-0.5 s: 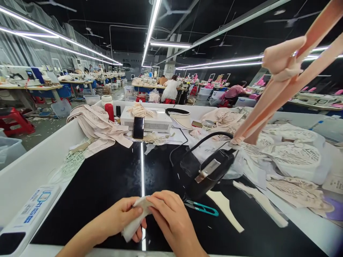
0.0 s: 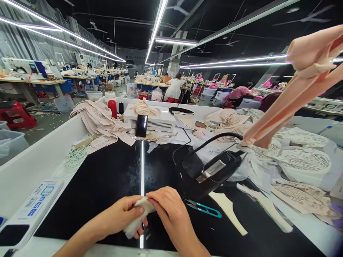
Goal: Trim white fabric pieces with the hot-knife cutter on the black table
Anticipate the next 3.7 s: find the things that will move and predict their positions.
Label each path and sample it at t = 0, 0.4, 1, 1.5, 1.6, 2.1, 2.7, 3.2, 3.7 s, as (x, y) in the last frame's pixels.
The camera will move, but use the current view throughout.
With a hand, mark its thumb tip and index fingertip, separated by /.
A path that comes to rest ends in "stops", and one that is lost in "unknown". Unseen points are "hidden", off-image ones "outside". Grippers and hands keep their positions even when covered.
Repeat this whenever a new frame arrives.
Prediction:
white fabric stack: (139, 216) (137, 215) (141, 198) (136, 195) (136, 194) (135, 197) (135, 196) (136, 196) (133, 190)
left hand: (150, 206)/(147, 214) (149, 202)/(148, 211) (145, 200)/(145, 197) (140, 186)/(139, 196) (140, 186)/(140, 196) (140, 188)/(141, 198) (138, 187)/(140, 196) (138, 188)/(140, 198) (136, 181)/(137, 191)
right hand: (152, 198)/(146, 199) (148, 195)/(144, 197) (146, 190)/(143, 194) (146, 186)/(142, 183) (145, 186)/(142, 188) (141, 188)/(139, 187) (142, 187)/(141, 191) (142, 184)/(141, 189) (144, 185)/(139, 181)

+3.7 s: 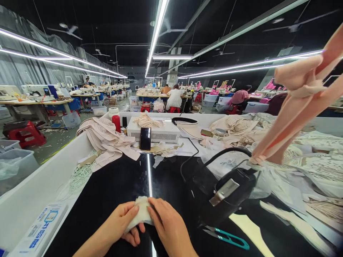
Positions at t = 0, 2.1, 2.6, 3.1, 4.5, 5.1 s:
white fabric stack: (140, 213) (135, 178) stops
cream Y-shaped fabric piece: (251, 230) (251, 230) (251, 230) (251, 230) (245, 253) (235, 256)
white and mauve fabric stack: (304, 232) (304, 232) (304, 232) (288, 226) (257, 245) (262, 248)
teal thread snips: (228, 238) (208, 217) (201, 203) stops
right hand: (151, 206)/(146, 201) (203, 224)/(205, 223) (259, 219)/(252, 215) (295, 234)/(299, 227) outside/(273, 249) outside

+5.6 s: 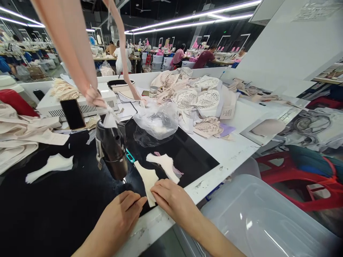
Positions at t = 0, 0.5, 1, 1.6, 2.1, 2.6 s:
sheer white mesh piece: hidden hidden (154, 160) (157, 191) (114, 237) (79, 228)
left hand: (140, 207)/(148, 199) (141, 202)/(150, 194) (146, 204)/(153, 193) (143, 202)/(152, 192) (117, 208)/(122, 212) (76, 209)/(79, 214)
right hand: (154, 192)/(151, 197) (155, 189)/(152, 197) (158, 157)/(154, 159) (183, 190)/(167, 195) (120, 216)/(118, 219) (97, 219)/(98, 220)

